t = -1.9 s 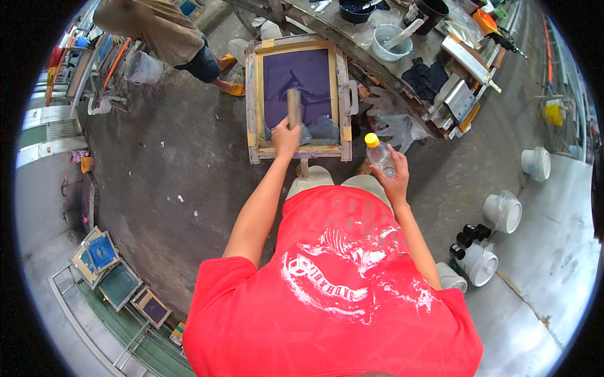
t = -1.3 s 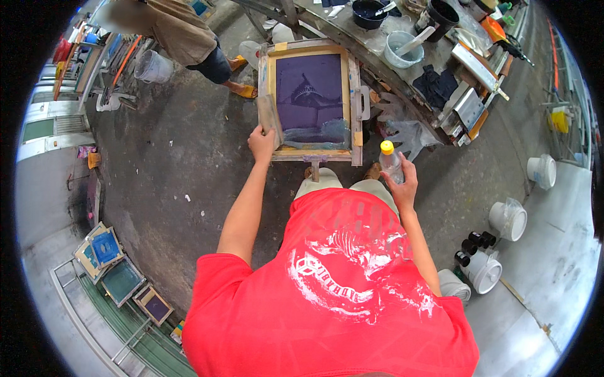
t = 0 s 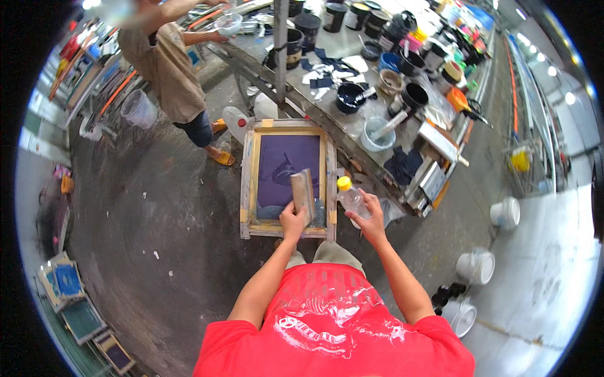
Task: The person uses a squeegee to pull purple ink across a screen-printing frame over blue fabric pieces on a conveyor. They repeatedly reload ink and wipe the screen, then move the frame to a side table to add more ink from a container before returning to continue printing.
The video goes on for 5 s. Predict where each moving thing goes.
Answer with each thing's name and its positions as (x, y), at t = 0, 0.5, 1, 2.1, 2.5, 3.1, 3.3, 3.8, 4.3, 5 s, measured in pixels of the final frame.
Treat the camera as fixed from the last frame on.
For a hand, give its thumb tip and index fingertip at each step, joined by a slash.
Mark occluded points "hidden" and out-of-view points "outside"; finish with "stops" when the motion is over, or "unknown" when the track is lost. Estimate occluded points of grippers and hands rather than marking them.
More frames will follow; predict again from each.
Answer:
wooden squeegee: (303, 195) (282, 203) (281, 204) (283, 205) (262, 199) (273, 200) (251, 196) (298, 200) (280, 197) (253, 196)
clear plastic bottle with yellow cap: (353, 201) (330, 67) (300, 63) (305, 60) stops
left hand: (303, 207)/(299, 202) (287, 215)/(279, 209) (289, 217)/(280, 214) (286, 219)/(278, 213) (270, 212)/(262, 209) (275, 209)/(271, 205) (257, 208)/(248, 204) (297, 210)/(291, 205) (281, 212)/(274, 208) (258, 210)/(249, 206)
right hand: (347, 214)/(359, 192) (324, 72)/(335, 60) (296, 73)/(315, 55) (404, 119)/(411, 115) (411, 116)/(421, 102) (357, 201)/(353, 193) (351, 201)/(347, 194) (350, 204)/(346, 200) (372, 187)/(368, 181) (298, 72)/(319, 54)

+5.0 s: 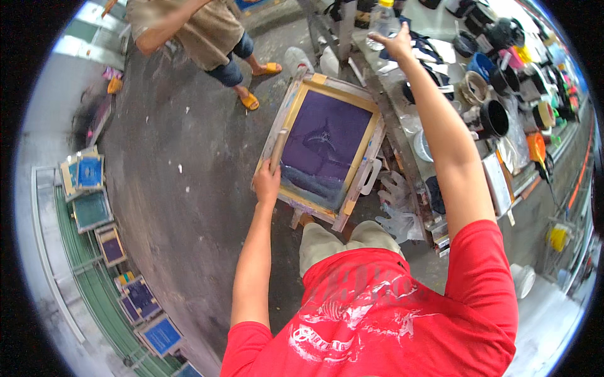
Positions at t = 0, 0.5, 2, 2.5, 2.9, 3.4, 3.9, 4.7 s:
wooden squeegee: (277, 151) (327, 176) (318, 168) (310, 166) (296, 165) (314, 168) (269, 147) (191, 164)
screen-printing frame with purple mesh: (323, 147) (323, 147) (323, 147) (323, 147) (323, 147) (325, 146) (326, 151) (239, 152)
clear plastic bottle with yellow cap: (380, 23) (379, 80) (400, 91) (391, 38) hidden hidden hidden (386, 33)
left hand: (278, 166)/(270, 159) (320, 188)/(314, 179) (310, 180)/(307, 172) (306, 180)/(298, 171) (292, 178)/(285, 169) (312, 181)/(305, 172) (262, 151)/(258, 147) (178, 156)/(187, 158)
right hand: (372, 34)/(402, 24) (376, 82)/(386, 68) (391, 97)/(412, 86) (379, 39)/(405, 27) (367, 166)/(374, 152) (366, 175)/(379, 171) (372, 162)/(383, 160) (283, 163)/(281, 160)

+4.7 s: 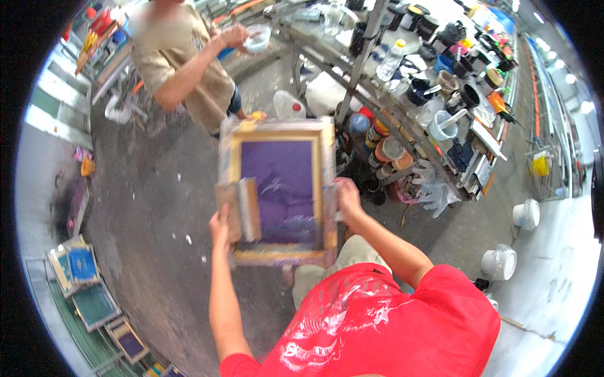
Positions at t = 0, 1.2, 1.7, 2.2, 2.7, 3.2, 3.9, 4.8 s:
wooden squeegee: (238, 211) (232, 304) (239, 309) (236, 306) (239, 307) (240, 308) (236, 302) (236, 311)
screen-printing frame with purple mesh: (278, 191) (245, 267) (252, 273) (253, 268) (253, 271) (257, 271) (257, 268) (252, 276)
black ink container: (463, 99) (457, 103) (462, 79) (440, 55) (421, 43) (424, 35) (460, 81) (457, 103)
left hand: (225, 204)/(228, 209) (219, 310)/(224, 305) (223, 316)/(227, 315) (220, 311)/(227, 308) (223, 314)/(229, 312) (224, 314)/(230, 312) (221, 310)/(228, 309) (221, 317)/(224, 317)
right hand: (338, 182)/(334, 180) (454, 96)/(480, 94) (459, 77)/(474, 58) (443, 56)/(449, 27) (431, 38)/(435, 16) (434, 30)/(429, 13) (469, 81)/(469, 61) (477, 112)/(456, 82)

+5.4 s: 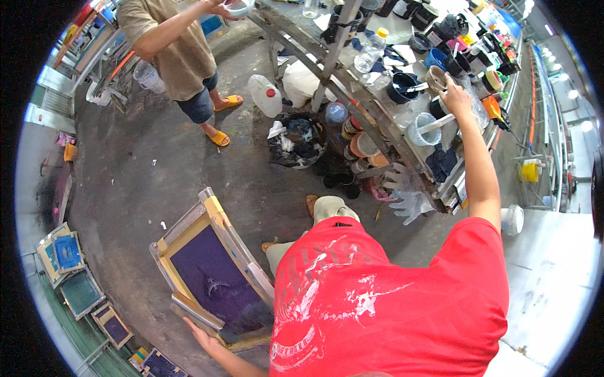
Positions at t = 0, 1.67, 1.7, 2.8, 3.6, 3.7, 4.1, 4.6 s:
wooden squeegee: (197, 312) (74, 196) (70, 188) outside outside outside outside outside
screen-printing frame with purple mesh: (215, 274) (86, 163) (85, 157) outside outside outside outside outside
left hand: (182, 319)/(189, 316) (63, 194)/(73, 199) (60, 184)/(69, 188) outside outside outside outside outside
right hand: (441, 91)/(447, 74) (97, 165)/(108, 174) (95, 159)/(105, 167) outside outside outside outside outside

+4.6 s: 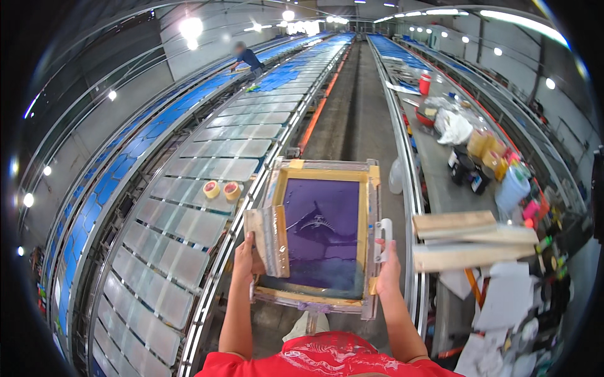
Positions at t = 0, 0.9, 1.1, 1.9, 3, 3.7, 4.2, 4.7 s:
wooden squeegee: (267, 241) (296, 111) (296, 105) (311, 79) (327, 61) (337, 55) (344, 52) (347, 50)
screen-printing frame with purple mesh: (319, 235) (319, 115) (321, 106) (332, 81) (338, 70) (345, 64) (351, 61) (354, 58)
left hand: (249, 233)/(261, 236) (290, 101)/(289, 110) (291, 96)/(290, 105) (309, 72)/(310, 79) (326, 56)/(325, 61) (337, 50)/(334, 54) (344, 48)/(342, 52) (348, 46)/(345, 49)
right hand: (394, 241)/(377, 240) (333, 134)/(330, 136) (337, 123)/(334, 124) (347, 85)/(343, 89) (372, 61)/(373, 62) (400, 78)/(404, 77) (401, 78)/(406, 77) (373, 59)/(375, 60)

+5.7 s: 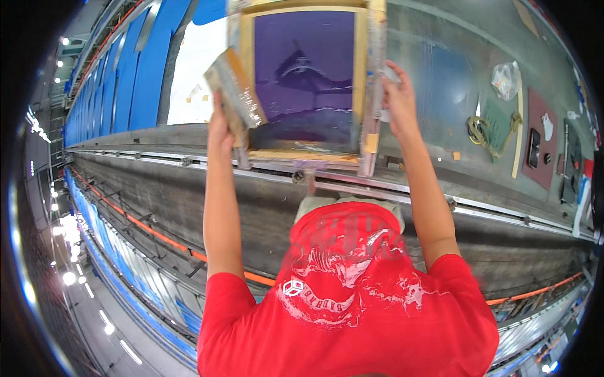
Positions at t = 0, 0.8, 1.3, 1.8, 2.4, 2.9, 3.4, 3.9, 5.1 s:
wooden squeegee: (236, 92) (259, 98) (299, 102) (299, 112) (311, 143) (310, 119) (315, 65) (314, 117) (312, 120)
screen-printing frame with purple mesh: (305, 80) (319, 90) (315, 89) (314, 87) (315, 84) (318, 92) stops
left hand: (214, 92)/(231, 91) (246, 96)/(254, 98) (302, 119)/(291, 114) (299, 123)/(288, 116) (293, 145)/(304, 133) (294, 122)/(298, 110) (300, 67)/(308, 56) (295, 117)/(305, 108) (294, 122)/(303, 112)
right hand: (381, 78)/(385, 64) (385, 86)/(384, 80) (378, 84)/(379, 77) (377, 84)/(377, 77) (376, 81)/(376, 76) (377, 86)/(378, 80) (331, 57)/(336, 40) (339, 126)/(331, 111) (333, 134)/(331, 116)

